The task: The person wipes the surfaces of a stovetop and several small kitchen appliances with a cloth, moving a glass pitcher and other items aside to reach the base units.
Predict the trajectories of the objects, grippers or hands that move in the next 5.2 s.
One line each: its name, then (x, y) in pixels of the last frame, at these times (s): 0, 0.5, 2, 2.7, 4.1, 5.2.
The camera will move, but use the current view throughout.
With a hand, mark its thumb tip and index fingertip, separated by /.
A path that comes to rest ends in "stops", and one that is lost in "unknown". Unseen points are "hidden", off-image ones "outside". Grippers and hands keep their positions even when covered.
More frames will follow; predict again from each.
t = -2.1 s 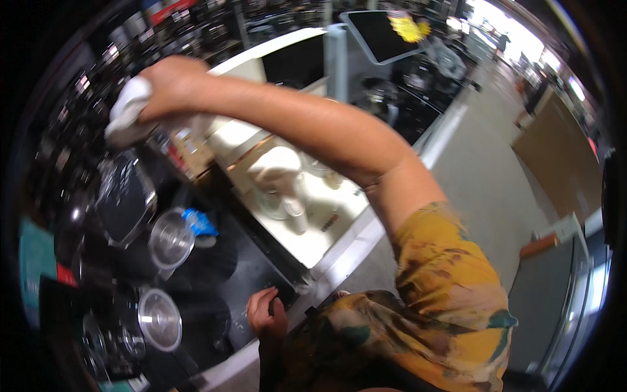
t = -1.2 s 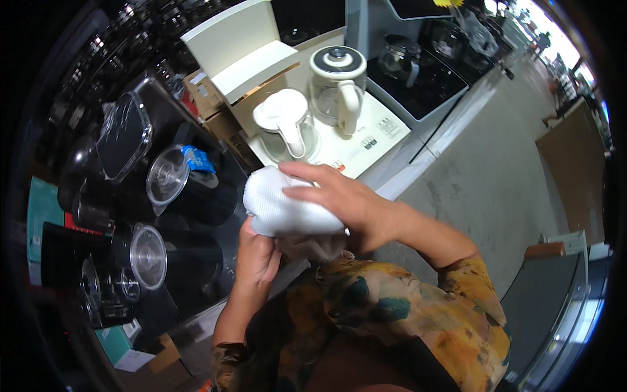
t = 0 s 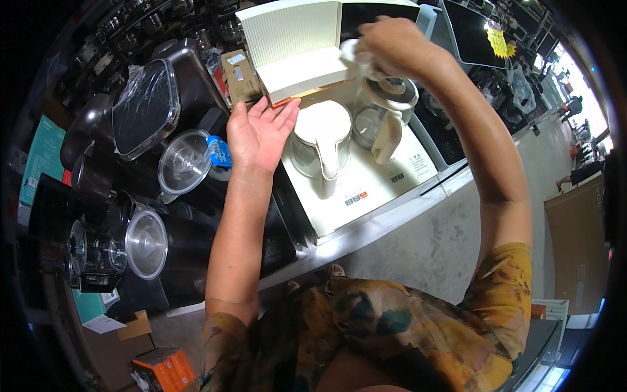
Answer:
white cloth: (361, 59) (277, 82) (62, 94) (91, 109) (194, 37) (132, 129)
left hand: (239, 97)/(277, 92) (238, 99)/(277, 91) (75, 222)/(75, 210) (112, 180)/(93, 173) (103, 176)/(70, 171) (104, 132)/(146, 120)
right hand: (385, 63)/(365, 47) (310, 75)/(284, 66) (70, 84)/(45, 79) (100, 94)/(82, 105) (200, 35)/(210, 23) (161, 120)/(139, 123)

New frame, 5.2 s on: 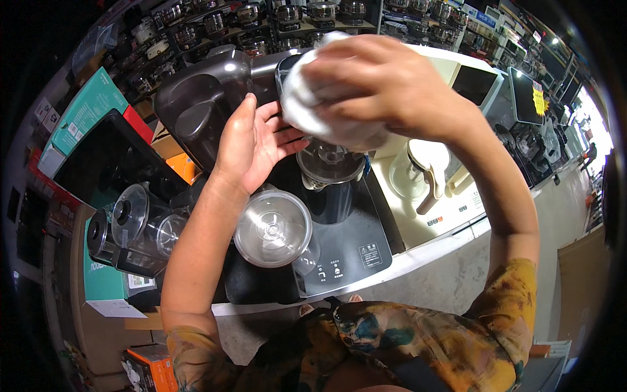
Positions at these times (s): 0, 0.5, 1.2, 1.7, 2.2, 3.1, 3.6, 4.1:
white cloth: (323, 98) (373, 71) (348, 204) (402, 247) (385, 261) (383, 258) (370, 257) (294, 272)
black kettle with clear lid: (274, 237) (274, 237) (274, 237) (274, 237) (274, 236) (262, 245) (178, 327) (161, 334)
left hand: (252, 88)/(297, 98) (252, 89)/(299, 101) (218, 173)/(244, 153) (253, 290)/(252, 275) (296, 294)/(295, 291) (255, 299)/(263, 303) (175, 381)/(192, 381) (156, 386)/(177, 390)
right hand: (362, 105)/(342, 97) (396, 80)/(381, 64) (385, 213)/(349, 178) (411, 240)/(417, 202) (390, 249)/(397, 227) (390, 246)/(395, 224) (378, 251)/(385, 222) (299, 284)/(282, 272)

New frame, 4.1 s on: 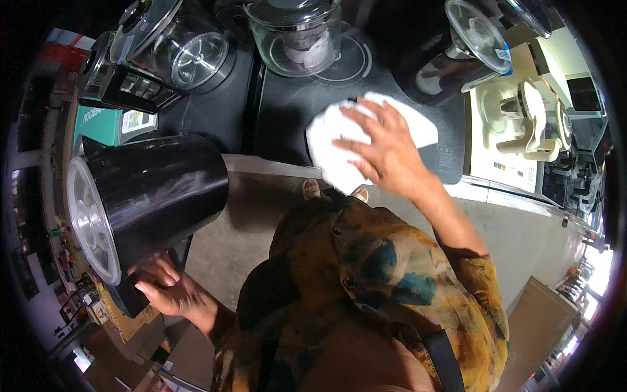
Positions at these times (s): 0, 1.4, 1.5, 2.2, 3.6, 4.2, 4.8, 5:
white cloth: (355, 139) (413, 133) (430, 141) (444, 151) (444, 153) (436, 147) (471, 198) (478, 201)
black kettle with clear lid: (147, 204) (217, 134) (240, 126) (292, 87) (318, 91) stops
black kettle with clear lid and blue tag: (456, 54) (456, 54) (456, 54) (456, 54) (443, 45) (495, 66) (428, 37) (426, 38)
left hand: (132, 284)/(159, 285) (153, 232)/(190, 234) (163, 221)/(197, 225) (253, 138)/(258, 152) (433, 62)/(410, 35) (478, 101)/(485, 73) (496, 51)/(459, 25) (493, 45)/(454, 20)
right hand: (353, 156)/(340, 133) (415, 146)/(418, 129) (424, 150)/(429, 133) (447, 164)/(452, 146) (440, 179)/(442, 163) (436, 158)/(431, 146) (473, 208)/(483, 196) (480, 213)/(488, 198)

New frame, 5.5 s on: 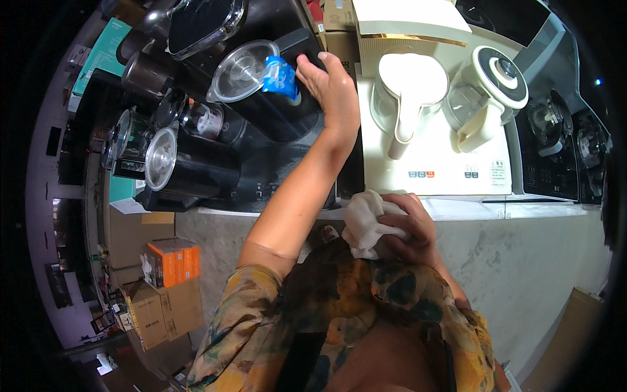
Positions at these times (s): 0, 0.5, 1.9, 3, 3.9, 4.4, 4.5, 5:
white cloth: (370, 223) (363, 224) (317, 129) (283, 106) (332, 96) (321, 120) (325, 118) (275, 135)
black kettle with clear lid and blue tag: (263, 88) (260, 92) (238, 245) (241, 240) (260, 245) (270, 246) (267, 248) (266, 258)
left hand: (323, 53)/(304, 55) (292, 124)/(273, 119) (222, 274)/(209, 267) (224, 263)/(212, 250) (231, 284)/(220, 265) (237, 288)/(227, 272) (236, 289)/(227, 273) (237, 297)/(229, 283)
right hand: (385, 240)/(381, 219) (379, 238)/(376, 218) (323, 141)/(327, 117) (295, 94)/(290, 89) (325, 73)/(346, 53) (313, 98)/(300, 91) (312, 94)/(301, 87) (266, 109)/(258, 93)

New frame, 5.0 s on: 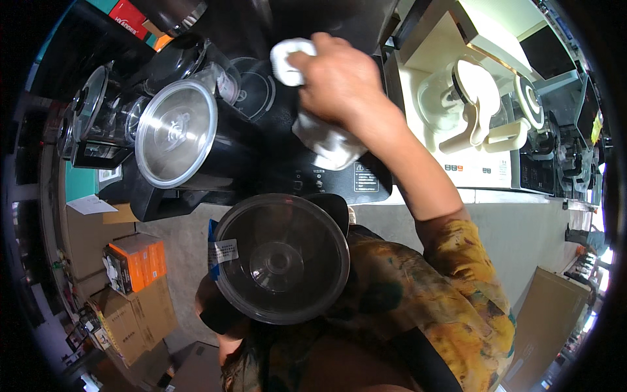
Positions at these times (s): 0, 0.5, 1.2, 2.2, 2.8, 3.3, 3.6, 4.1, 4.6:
white cloth: (321, 113) (312, 125) (330, 119) (365, 126) (368, 143) (366, 178) (362, 178) (360, 180) (365, 182)
black kettle with clear lid and blue tag: (281, 257) (282, 261) (268, 261) (241, 206) (316, 89) (335, 64) (330, 62) (333, 53) (333, 56)
left hand: (249, 306)/(237, 292) (253, 315)/(242, 306) (236, 310)/(226, 299) (204, 285)/(172, 263) (250, 175)/(237, 160) (294, 117)/(275, 109) (297, 106)/(278, 98) (298, 84)/(278, 78) (322, 117)/(297, 107)
right hand: (314, 79)/(304, 58) (287, 111)/(276, 105) (288, 78)/(289, 74) (342, 130)/(351, 96) (348, 164)/(340, 146) (346, 221)/(338, 211) (348, 227)/(333, 212) (349, 227)/(332, 212) (352, 225)/(338, 214)

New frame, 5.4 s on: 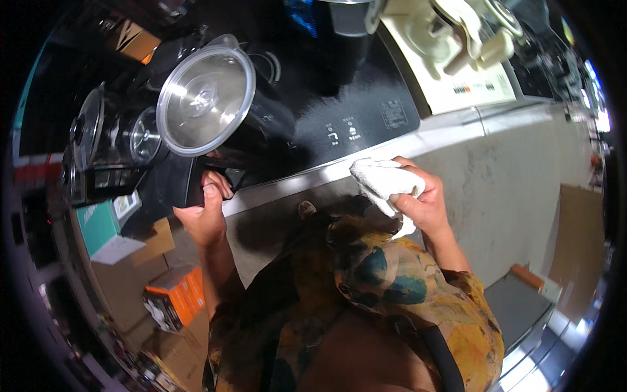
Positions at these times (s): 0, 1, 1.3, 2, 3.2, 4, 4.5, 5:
white cloth: (388, 188) (295, 130) (233, 154) (257, 152) (213, 195) (229, 197) (224, 174) (429, 144)
black kettle with clear lid: (220, 116) (147, 229) (144, 230) (141, 225) (97, 294) (75, 281) (83, 254) (188, 185)
left hand: (210, 183)/(206, 163) (145, 309)/(155, 302) (133, 298)/(142, 293) (131, 292)/(139, 285) (104, 337)/(118, 340) (73, 315)/(79, 310) (73, 313)/(85, 312) (122, 273)/(132, 246)
right hand: (391, 199)/(387, 184) (288, 133)/(295, 101) (226, 156)/(223, 139) (263, 151)/(262, 128) (230, 203)/(210, 186) (243, 212)/(230, 193) (241, 191)/(232, 176) (428, 164)/(432, 146)

